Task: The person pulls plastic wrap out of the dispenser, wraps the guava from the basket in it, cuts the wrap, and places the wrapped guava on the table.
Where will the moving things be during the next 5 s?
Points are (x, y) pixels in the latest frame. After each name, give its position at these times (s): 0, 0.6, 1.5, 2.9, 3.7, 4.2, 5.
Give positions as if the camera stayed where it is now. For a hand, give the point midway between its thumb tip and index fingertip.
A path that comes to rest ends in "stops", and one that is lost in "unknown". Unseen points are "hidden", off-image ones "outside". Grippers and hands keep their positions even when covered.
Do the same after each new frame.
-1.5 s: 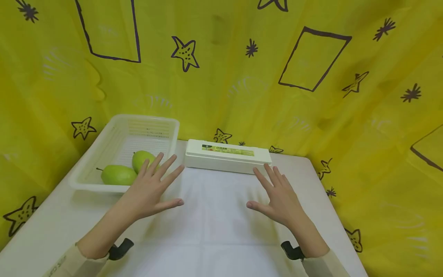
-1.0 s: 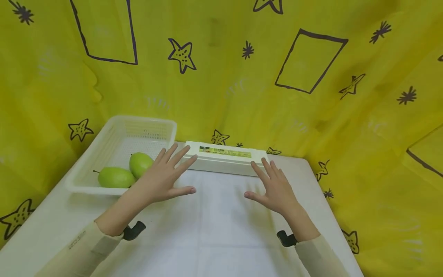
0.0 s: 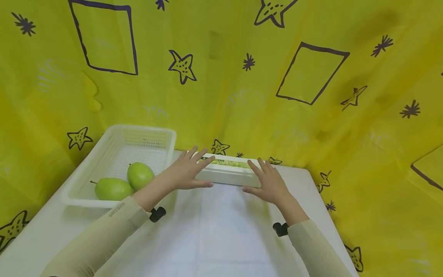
left hand: (216, 172) (213, 171) (211, 167) (210, 160) (211, 152) (213, 149) (212, 147)
right hand: (249, 176) (245, 172) (247, 171) (250, 166) (252, 167) (253, 162) (250, 153)

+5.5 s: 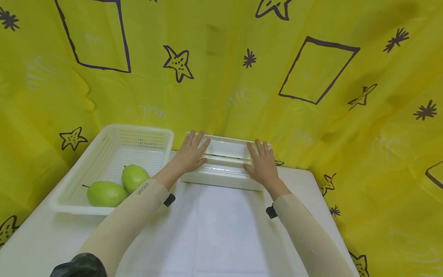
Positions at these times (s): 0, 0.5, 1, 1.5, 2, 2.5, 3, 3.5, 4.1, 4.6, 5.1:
right hand: (249, 154) (247, 152) (245, 156) (245, 157) (245, 157) (252, 165) (256, 177) (257, 177) (258, 174) (257, 174) (256, 169)

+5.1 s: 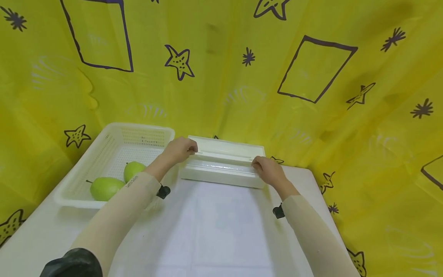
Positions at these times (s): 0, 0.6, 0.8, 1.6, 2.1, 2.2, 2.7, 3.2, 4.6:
clear plastic wrap sheet: (225, 163) (225, 163) (224, 163) (226, 158) (226, 156) (226, 156) (226, 155) stops
left hand: (198, 153) (198, 152) (196, 151) (196, 145) (196, 141) (196, 140) (196, 138) (196, 137) (195, 129)
right hand: (256, 166) (258, 167) (259, 163) (262, 157) (265, 153) (265, 152) (267, 150) (269, 149) (274, 143)

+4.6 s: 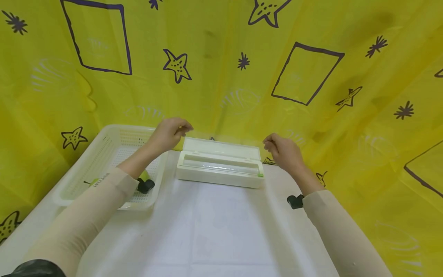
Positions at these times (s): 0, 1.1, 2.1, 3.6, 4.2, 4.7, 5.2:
clear plastic wrap sheet: (224, 152) (226, 148) (226, 147) (225, 153) (227, 152) (230, 140) (232, 138)
left hand: (192, 130) (192, 124) (192, 120) (179, 131) (181, 132) (184, 109) (184, 104)
right hand: (268, 143) (273, 139) (279, 136) (281, 160) (290, 153) (294, 130) (299, 125)

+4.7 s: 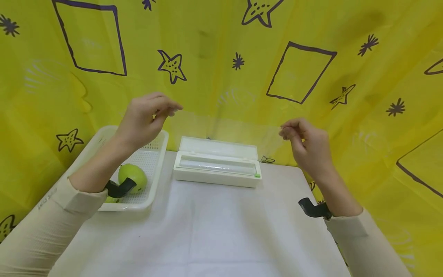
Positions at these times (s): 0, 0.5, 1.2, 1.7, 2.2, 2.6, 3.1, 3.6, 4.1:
clear plastic wrap sheet: (225, 140) (226, 138) (228, 192) (230, 222) (219, 224) (217, 220) (214, 221) (212, 219) (210, 219)
left hand: (179, 109) (178, 104) (152, 178) (148, 247) (162, 265) (165, 267) (164, 271) (166, 260) (163, 265)
right hand: (288, 129) (292, 124) (275, 222) (263, 264) outside outside outside (248, 274) (247, 266)

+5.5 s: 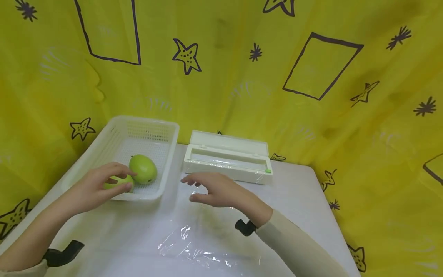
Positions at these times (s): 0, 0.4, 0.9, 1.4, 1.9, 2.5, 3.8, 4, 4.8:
green guava: (143, 169) (143, 169) (143, 169) (141, 169) (139, 153) (145, 148) (188, 184) (193, 185) (215, 200)
left hand: (136, 184) (145, 165) (141, 153) (147, 157) (146, 146) (150, 140) (191, 181) (195, 183) (215, 200)
right hand: (188, 191) (160, 167) (151, 154) (152, 158) (153, 150) (168, 149) (201, 173) (206, 177) (226, 195)

